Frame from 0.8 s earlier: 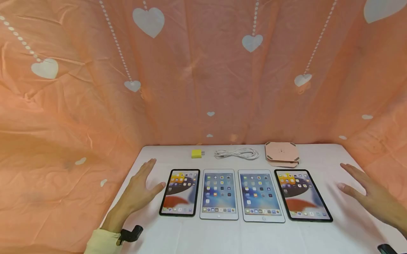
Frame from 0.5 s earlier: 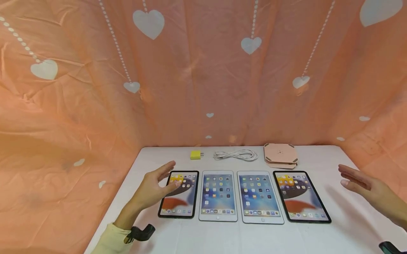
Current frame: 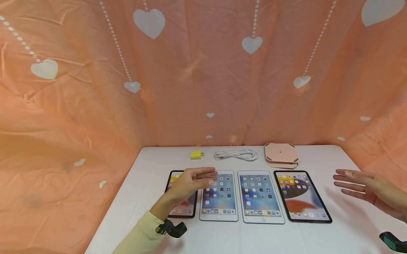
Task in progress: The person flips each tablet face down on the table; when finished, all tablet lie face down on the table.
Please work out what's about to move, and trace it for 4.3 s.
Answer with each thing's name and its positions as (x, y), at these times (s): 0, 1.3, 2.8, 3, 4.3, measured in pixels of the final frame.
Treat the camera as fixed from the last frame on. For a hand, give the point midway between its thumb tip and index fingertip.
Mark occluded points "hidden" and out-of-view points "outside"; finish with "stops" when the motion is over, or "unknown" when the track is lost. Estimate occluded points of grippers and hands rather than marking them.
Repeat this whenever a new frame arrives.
black-bezel tablet with gray back: (302, 196) (302, 196) (322, 191) (320, 189) (291, 189)
left hand: (212, 176) (273, 182) (290, 173) (298, 167) (274, 163)
right hand: (339, 173) (322, 185) (334, 171) (330, 167) (299, 180)

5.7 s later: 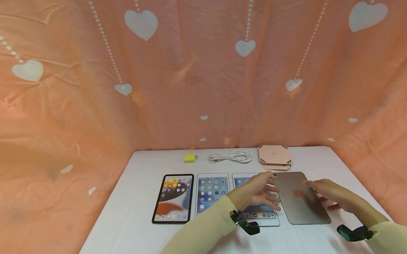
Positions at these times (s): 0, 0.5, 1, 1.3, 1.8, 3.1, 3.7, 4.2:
white-bezel tablet with gold back: (256, 200) (256, 200) (256, 200) (256, 200) (261, 198) (268, 196) (255, 198) (255, 199)
left hand: (274, 180) (239, 177) (229, 182) (232, 183) (241, 183) (261, 166) (241, 170) (235, 178)
right hand: (306, 185) (292, 178) (275, 183) (272, 184) (273, 182) (267, 174) (266, 182) (266, 185)

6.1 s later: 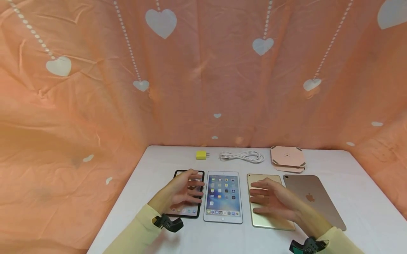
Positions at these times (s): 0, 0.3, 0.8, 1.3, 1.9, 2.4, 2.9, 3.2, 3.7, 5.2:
white-bezel tablet with gold back: (223, 197) (223, 197) (224, 197) (238, 198) (243, 196) (236, 194) (223, 192) (217, 194) (219, 195) (226, 200)
left hand: (198, 175) (202, 177) (210, 180) (223, 182) (226, 176) (231, 163) (219, 164) (206, 168) (202, 174) (183, 177)
right hand: (251, 184) (243, 184) (243, 183) (248, 181) (253, 176) (242, 171) (225, 171) (227, 177) (234, 184) (224, 177)

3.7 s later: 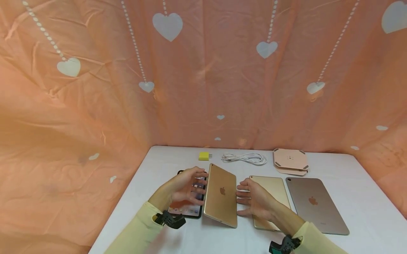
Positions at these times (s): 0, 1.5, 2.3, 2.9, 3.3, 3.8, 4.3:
white-bezel tablet with gold back: (221, 195) (228, 200) stops
black-bezel tablet with gray back: (188, 194) (188, 194) (188, 194) (188, 192) (201, 191) (203, 190) (195, 190)
left hand: (205, 174) (186, 177) (168, 176) (177, 178) (188, 178) (200, 167) (196, 166)
right hand: (237, 185) (226, 178) (203, 183) (205, 180) (212, 175) (208, 171) (196, 170)

